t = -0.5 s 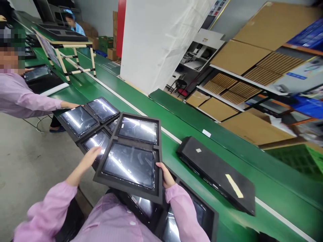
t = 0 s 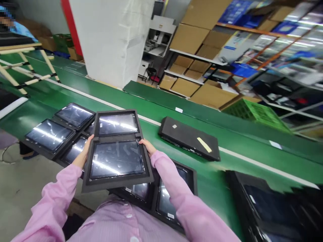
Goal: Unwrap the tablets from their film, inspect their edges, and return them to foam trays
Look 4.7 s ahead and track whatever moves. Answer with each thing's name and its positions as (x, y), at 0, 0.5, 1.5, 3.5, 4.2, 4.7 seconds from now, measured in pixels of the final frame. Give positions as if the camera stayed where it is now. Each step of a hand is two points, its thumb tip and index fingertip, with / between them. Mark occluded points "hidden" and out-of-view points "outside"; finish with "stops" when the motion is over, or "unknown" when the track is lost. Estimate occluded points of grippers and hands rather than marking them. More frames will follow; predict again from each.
black foam tray: (117, 145) (166, 179) (167, 189) (171, 183) (174, 188) (174, 188)
dark-screened tablet: (118, 124) (141, 159) (143, 175) (150, 174) stops
dark-screened tablet: (117, 159) (191, 197) (190, 201) (190, 192) stops
clear film with white label: (118, 124) (144, 162) (149, 178) (170, 222) (136, 165) (153, 174)
clear film with white label: (117, 159) (193, 198) (194, 203) (191, 193) stops
left hand: (94, 135)/(99, 140) (152, 212)/(148, 196) (123, 167)/(118, 159) (123, 191)/(116, 166) (130, 174)/(125, 153) (137, 179)/(138, 161)
right hand: (137, 141)/(138, 140) (180, 145)/(174, 143) (207, 198)/(201, 192) outside (146, 143)/(144, 139) (195, 158)/(190, 155)

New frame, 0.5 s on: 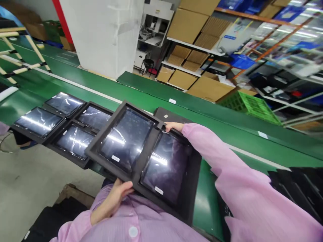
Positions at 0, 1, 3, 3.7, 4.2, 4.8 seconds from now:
black foam tray: (146, 156) (147, 164) (149, 158) (150, 161) stops
dark-screened tablet: (125, 140) (127, 154) (131, 151) stops
clear film with white label: (125, 140) (130, 155) (133, 177) (118, 142) (133, 150) (135, 151)
clear film with white label: (166, 168) (169, 174) (167, 167) stops
left hand: (131, 181)/(131, 171) (110, 149)/(107, 142) (109, 167)/(105, 147) (116, 154)/(112, 136) (122, 157)/(124, 142) (146, 178)/(149, 164)
right hand: (163, 127)/(158, 126) (184, 173)/(181, 169) (162, 209)/(164, 212) (131, 126)/(128, 122) (177, 140)/(173, 137) (178, 157)/(177, 158)

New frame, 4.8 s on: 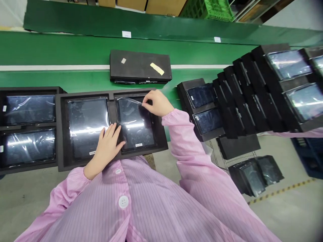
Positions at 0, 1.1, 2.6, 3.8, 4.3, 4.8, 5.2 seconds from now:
dark-screened tablet: (89, 128) (89, 128) hidden (102, 117) (112, 116) (98, 131) (107, 135)
dark-screened tablet: (135, 123) (135, 123) (134, 123) (113, 113) (120, 120) (108, 126) (111, 130)
clear film with white label: (135, 122) (115, 117) (133, 123) (110, 115) (118, 125) (95, 135) (98, 137)
right hand: (143, 105)/(143, 106) (114, 116)/(116, 96) (142, 124)/(150, 115) (124, 112)/(130, 117) (129, 119)/(133, 117) (117, 161)/(113, 114) (123, 131)/(116, 121)

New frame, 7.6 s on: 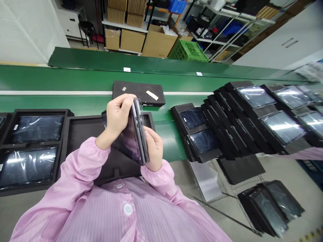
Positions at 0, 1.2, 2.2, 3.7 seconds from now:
dark-screened tablet: (139, 132) (113, 139) (113, 122) (110, 137)
dark-screened tablet: (131, 134) (109, 142) (108, 125) (106, 139)
clear film with white label: (128, 136) hidden (105, 128) hidden
left hand: (132, 92)/(136, 105) (74, 92)/(93, 99) (93, 86)/(105, 87) (85, 99)/(105, 103)
right hand: (144, 130)/(135, 126) (125, 173)/(118, 152) (127, 151)/(119, 141) unknown

